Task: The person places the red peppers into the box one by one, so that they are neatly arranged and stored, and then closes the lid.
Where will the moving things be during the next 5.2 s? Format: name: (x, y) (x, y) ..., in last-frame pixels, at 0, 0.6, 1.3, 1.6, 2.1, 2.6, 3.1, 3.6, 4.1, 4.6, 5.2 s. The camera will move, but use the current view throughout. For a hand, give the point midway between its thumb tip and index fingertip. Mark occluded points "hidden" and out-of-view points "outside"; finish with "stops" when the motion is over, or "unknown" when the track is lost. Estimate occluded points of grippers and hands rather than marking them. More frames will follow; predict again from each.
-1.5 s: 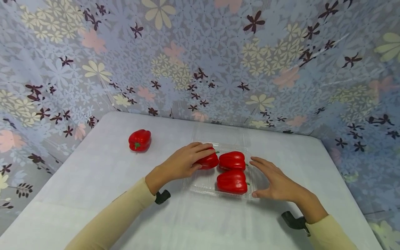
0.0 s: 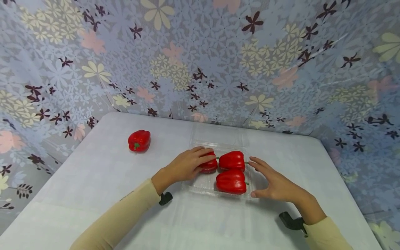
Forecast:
red bell pepper: (139, 140) (139, 140) (140, 142) (141, 142) (141, 142) (140, 143) (141, 144) (141, 147) (142, 147) (142, 147) (152, 145)
left hand: (214, 163) (191, 144) (149, 138) (148, 140) (147, 142) (147, 141) (145, 142) (150, 145) (151, 146) (150, 146) (160, 144)

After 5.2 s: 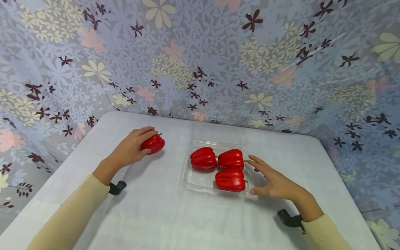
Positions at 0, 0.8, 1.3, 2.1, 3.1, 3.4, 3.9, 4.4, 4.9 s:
red bell pepper: (152, 144) (184, 157) (202, 167) (203, 175) (204, 178) (206, 179) (205, 178) (199, 176) (199, 176)
left hand: (160, 142) (194, 156) (210, 169) (212, 177) (212, 177) (214, 177) (212, 176) (191, 144) (191, 130)

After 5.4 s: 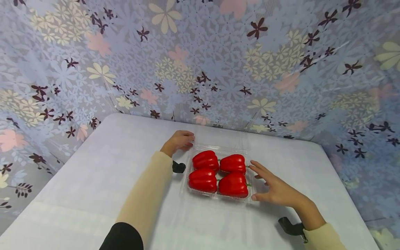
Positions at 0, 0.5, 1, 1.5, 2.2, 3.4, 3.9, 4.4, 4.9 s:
clear plastic box with hinged lid: (219, 172) (219, 172) (217, 170) (216, 169) (216, 168) (217, 164) stops
left hand: (199, 136) (199, 134) (198, 131) (200, 124) (199, 122) (199, 121) (197, 117) (195, 113) (197, 117)
right hand: (253, 179) (253, 180) (251, 180) (250, 180) (260, 141) (256, 127) (259, 121) (264, 120) (265, 122)

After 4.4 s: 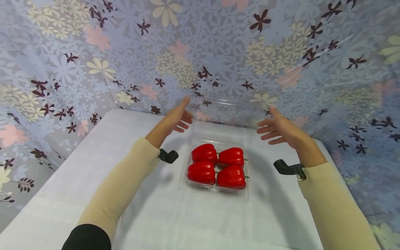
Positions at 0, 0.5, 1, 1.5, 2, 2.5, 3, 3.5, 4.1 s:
left hand: (196, 109) (198, 113) (195, 118) (195, 121) (194, 126) (193, 135) (192, 143) (194, 150) (192, 158)
right hand: (266, 116) (267, 118) (266, 126) (268, 133) (265, 140) (263, 144) (263, 152) (262, 159) (256, 167)

